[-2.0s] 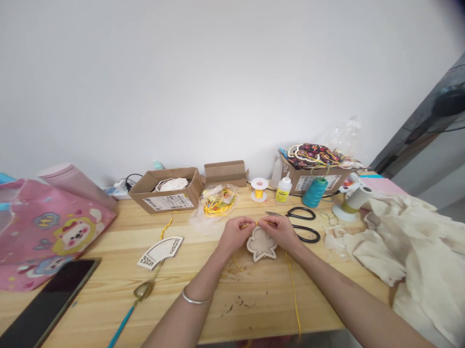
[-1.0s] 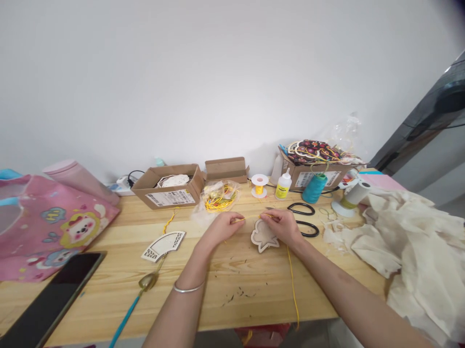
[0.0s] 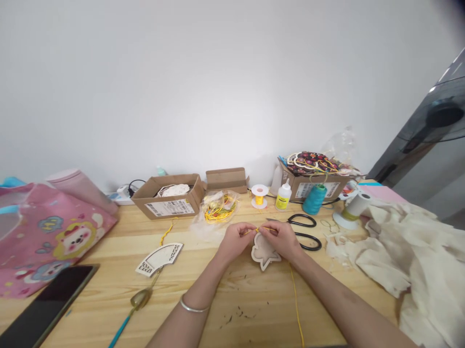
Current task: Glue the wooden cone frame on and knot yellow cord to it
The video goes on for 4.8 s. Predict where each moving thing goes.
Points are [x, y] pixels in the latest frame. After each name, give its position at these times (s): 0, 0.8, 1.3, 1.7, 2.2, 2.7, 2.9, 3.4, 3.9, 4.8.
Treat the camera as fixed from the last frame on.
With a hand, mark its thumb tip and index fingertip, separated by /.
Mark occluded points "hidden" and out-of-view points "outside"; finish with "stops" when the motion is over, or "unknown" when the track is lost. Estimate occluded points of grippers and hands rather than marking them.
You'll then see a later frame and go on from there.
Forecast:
wooden ice-cream cone frame: [264, 251] [264, 251] [267, 251] [261, 248] [264, 246] [255, 239] stops
long yellow cord: [293, 274] [289, 265] [291, 265] [288, 258] [284, 257] [277, 253] [277, 252] [279, 260] [281, 262] [283, 267]
left hand: [257, 231]/[258, 231] [256, 232]/[259, 229] [258, 231]/[261, 231] [255, 227]/[256, 228] [255, 226]/[256, 226] [250, 219]/[252, 219] [251, 219]/[252, 219] [254, 220]/[257, 221] [252, 218]/[254, 219] [251, 219]/[254, 217]
right hand: [261, 227]/[258, 229] [260, 228]/[258, 230] [262, 227]/[262, 233] [266, 224]/[263, 229] [260, 226]/[251, 226] [256, 226]/[249, 225] [254, 225]/[247, 221] [257, 220]/[253, 217] [256, 220]/[255, 221] [254, 220]/[253, 223]

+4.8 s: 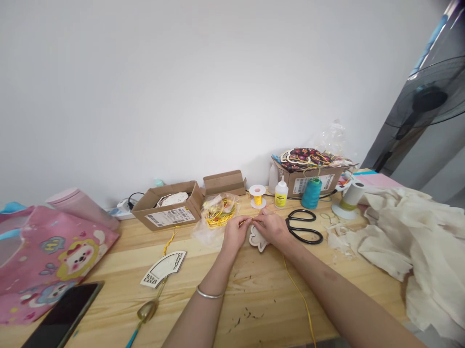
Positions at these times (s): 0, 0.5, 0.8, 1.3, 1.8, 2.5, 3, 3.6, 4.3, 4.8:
long yellow cord: [287, 265] [286, 265] [285, 263] [280, 258] [279, 258] [279, 263] [288, 213] [269, 264] [264, 256] [263, 257]
left hand: [251, 219]/[254, 218] [251, 219]/[254, 218] [251, 220]/[254, 218] [250, 219]/[252, 218] [249, 218]/[250, 218] [252, 219]/[248, 210] [248, 218]/[245, 212] [249, 219]/[247, 213] [251, 220]/[253, 220] [251, 221]/[254, 220]
right hand: [254, 220]/[254, 224] [254, 221]/[253, 224] [254, 221]/[253, 224] [254, 222]/[254, 223] [254, 222]/[252, 222] [254, 221]/[251, 218] [302, 208]/[301, 217] [251, 223]/[252, 220] [255, 218]/[253, 221] [257, 215]/[255, 220]

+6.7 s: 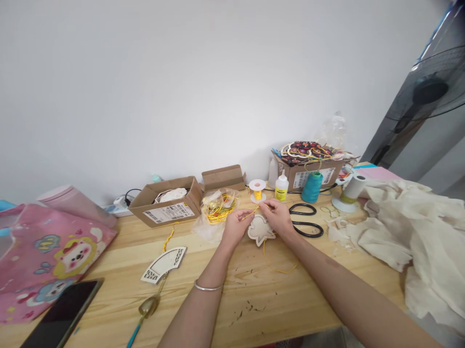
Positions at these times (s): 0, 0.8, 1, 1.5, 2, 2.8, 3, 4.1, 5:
right hand: [261, 203]/[258, 205] [256, 209]/[256, 212] [256, 209]/[257, 212] [258, 206]/[259, 211] [258, 207]/[257, 211] [259, 205]/[258, 210] [255, 211]/[254, 211] [258, 209]/[258, 215] [258, 209]/[260, 218]

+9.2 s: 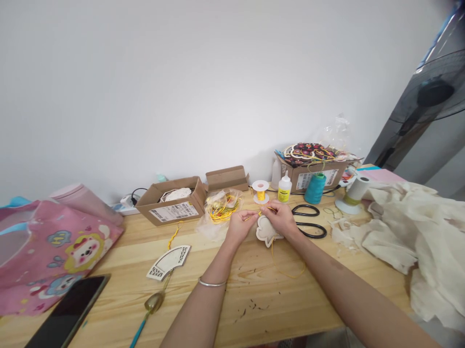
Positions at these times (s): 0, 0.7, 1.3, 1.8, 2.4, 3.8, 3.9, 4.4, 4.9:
long yellow cord: [272, 249] [274, 253] [292, 232] [292, 241] [298, 250] [260, 216] stops
left hand: [260, 216]/[260, 213] [260, 217]/[261, 214] [258, 215]/[258, 213] [258, 215]/[259, 215] [258, 215]/[260, 216] [259, 216]/[260, 223] [261, 216]/[262, 220] [260, 214]/[259, 214] [259, 214]/[258, 214]
right hand: [262, 207]/[262, 212] [262, 208]/[262, 214] [292, 189]/[288, 190] [264, 208]/[265, 216] [261, 218]/[256, 213] [261, 218]/[258, 214] stops

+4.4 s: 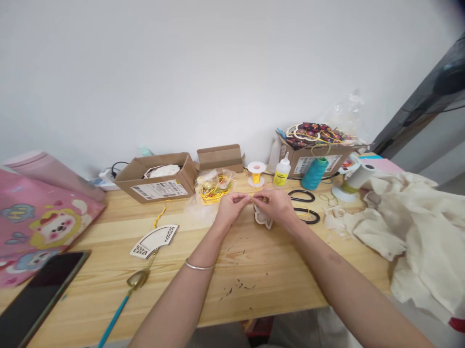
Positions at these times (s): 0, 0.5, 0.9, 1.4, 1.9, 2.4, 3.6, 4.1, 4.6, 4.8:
long yellow cord: [253, 196] [252, 195] [251, 195] [250, 195] [283, 223] [321, 229] [277, 239] stops
left hand: [253, 197]/[251, 197] [251, 197]/[250, 197] [251, 197]/[249, 195] [251, 197]/[248, 192] [250, 198]/[248, 192] [244, 196]/[241, 189] [247, 201]/[248, 201] [247, 200]/[248, 200] [253, 199]/[252, 196] [254, 199]/[252, 197]
right hand: [254, 198]/[252, 199] [253, 198]/[252, 198] [253, 198]/[252, 199] [252, 198]/[250, 199] [259, 202]/[260, 206] [326, 178]/[320, 199] [258, 198]/[256, 202] [257, 194]/[255, 198] [260, 187]/[258, 190] [261, 187]/[259, 191]

